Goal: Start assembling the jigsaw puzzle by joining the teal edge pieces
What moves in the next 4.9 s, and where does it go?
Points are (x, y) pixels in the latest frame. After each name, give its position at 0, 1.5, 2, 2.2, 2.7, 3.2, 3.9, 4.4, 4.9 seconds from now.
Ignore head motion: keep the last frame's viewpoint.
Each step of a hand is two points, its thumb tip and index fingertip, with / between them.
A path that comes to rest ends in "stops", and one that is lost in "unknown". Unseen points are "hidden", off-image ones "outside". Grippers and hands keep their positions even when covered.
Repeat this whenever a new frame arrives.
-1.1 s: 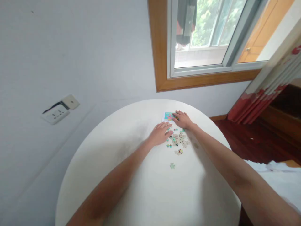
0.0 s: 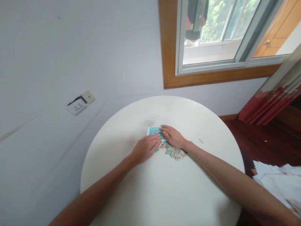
cartoon picture card: (156, 132) (181, 119) (156, 124) (138, 125) (132, 125) (132, 125) (132, 125) (133, 125) (149, 126)
pile of jigsaw pieces: (168, 149) (155, 152) (142, 149) (125, 150) (114, 149) (114, 149) (118, 147) (117, 148) (119, 144)
left hand: (160, 144)/(164, 143) (152, 142)/(154, 132) (152, 147)/(156, 140) (135, 145)/(139, 142) (157, 142)/(156, 131) (140, 140)/(142, 132) (127, 142)/(128, 135) (118, 136)/(121, 132) (140, 125)/(140, 128)
right hand: (163, 132)/(159, 129) (162, 126)/(160, 123) (156, 125)/(159, 121) (136, 127)/(141, 123) (161, 135)/(161, 127) (167, 141)/(166, 132) (137, 134)/(136, 127) (140, 125)/(141, 119) (156, 122)/(160, 123)

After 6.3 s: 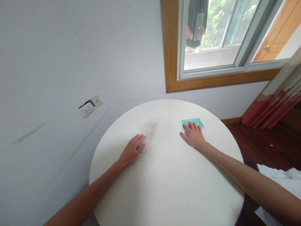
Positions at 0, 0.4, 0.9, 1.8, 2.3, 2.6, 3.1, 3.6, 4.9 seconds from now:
pile of jigsaw pieces: (136, 147) (166, 156) (165, 155) stops
left hand: (144, 144)/(146, 137) (175, 151)/(177, 143) (162, 143)/(163, 142) (160, 140)/(159, 140) (158, 138)/(160, 140) (155, 137)/(161, 138) (161, 141)/(163, 140) (157, 137)/(158, 138) (166, 145)/(167, 145)
right hand: (182, 133)/(184, 126) (184, 129)/(186, 122) (175, 138)/(173, 138) (175, 137)/(173, 138) (172, 138)/(173, 137) (173, 138)/(172, 138) (172, 137)/(171, 138) (174, 140)/(173, 142) (177, 139)/(176, 141)

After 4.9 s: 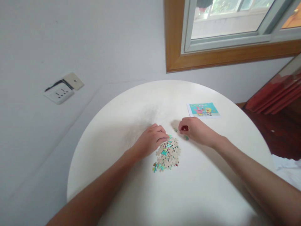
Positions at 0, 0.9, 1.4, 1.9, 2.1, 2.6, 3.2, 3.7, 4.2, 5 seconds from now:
left hand: (168, 140)/(169, 139) (160, 141)/(160, 142) (161, 144)/(163, 142) (161, 144)/(163, 145) (160, 143)/(163, 145) (160, 142)/(160, 146) (160, 144)/(161, 147) (161, 146)/(165, 146) (155, 144)/(156, 145) (155, 157)/(159, 155)
right hand: (183, 132)/(181, 135) (178, 142)/(175, 142) (179, 141)/(178, 143) (189, 142)/(189, 148) (185, 140)/(188, 144) (177, 144)/(178, 148) (191, 129)/(188, 134) (185, 140)/(185, 138) (192, 142)/(191, 143) (179, 158)/(179, 154)

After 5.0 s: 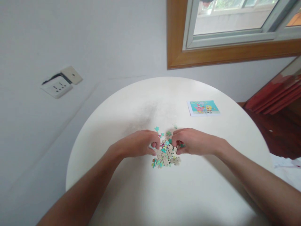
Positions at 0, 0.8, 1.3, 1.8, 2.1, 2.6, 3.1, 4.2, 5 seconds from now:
teal jigsaw piece: hidden hidden hidden hidden hidden (164, 146) (164, 145) (179, 178) (179, 177)
left hand: (155, 153)/(158, 151) (149, 152)/(149, 156) (151, 150)/(151, 154) (153, 152)/(154, 158) (153, 151)/(154, 156) (160, 146)/(162, 148) (162, 146)/(163, 146) (152, 160)/(150, 155) (155, 158)/(155, 160)
right hand: (178, 154)/(178, 150) (182, 149)/(181, 153) (182, 144)/(180, 148) (196, 149)/(195, 152) (175, 145)/(176, 146) (163, 148)/(170, 152) (164, 149)/(168, 154) (180, 174)/(183, 177) (172, 154)/(174, 159)

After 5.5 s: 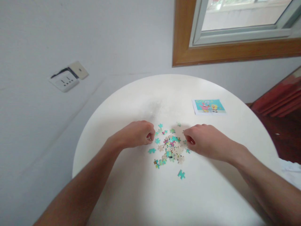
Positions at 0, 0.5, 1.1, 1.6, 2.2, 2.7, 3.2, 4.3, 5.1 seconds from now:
left hand: (148, 140)/(149, 143) (145, 146)/(146, 143) (167, 139)/(170, 139) (155, 127)/(157, 129) (154, 131)/(153, 133) (167, 137)/(169, 138) (165, 138)/(163, 141) (165, 143)/(167, 146) (166, 141)/(166, 144)
right hand: (193, 141)/(195, 144) (206, 128)/(205, 129) (182, 137)/(182, 136) (183, 139)/(181, 143) (209, 135)/(207, 136) (179, 139)/(178, 144) (181, 139)/(179, 144) (178, 149)/(178, 151) (202, 124)/(199, 126)

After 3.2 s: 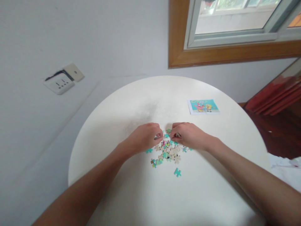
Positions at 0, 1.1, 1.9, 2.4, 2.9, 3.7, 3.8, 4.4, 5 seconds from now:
left hand: (161, 138)/(160, 141) (162, 143)/(163, 146) (163, 141)/(162, 143) (165, 144)/(167, 146) (167, 134)/(166, 136) (165, 145)/(164, 146) (164, 146)/(164, 148) (164, 144)/(165, 147) (161, 144)/(161, 147)
right hand: (177, 138)/(175, 143) (174, 148)/(173, 150) (197, 123)/(194, 125) (203, 142)/(202, 144) (172, 132)/(174, 135) (199, 122)/(196, 124) (200, 123)/(198, 124) (179, 141)/(179, 142) (173, 156)/(175, 155)

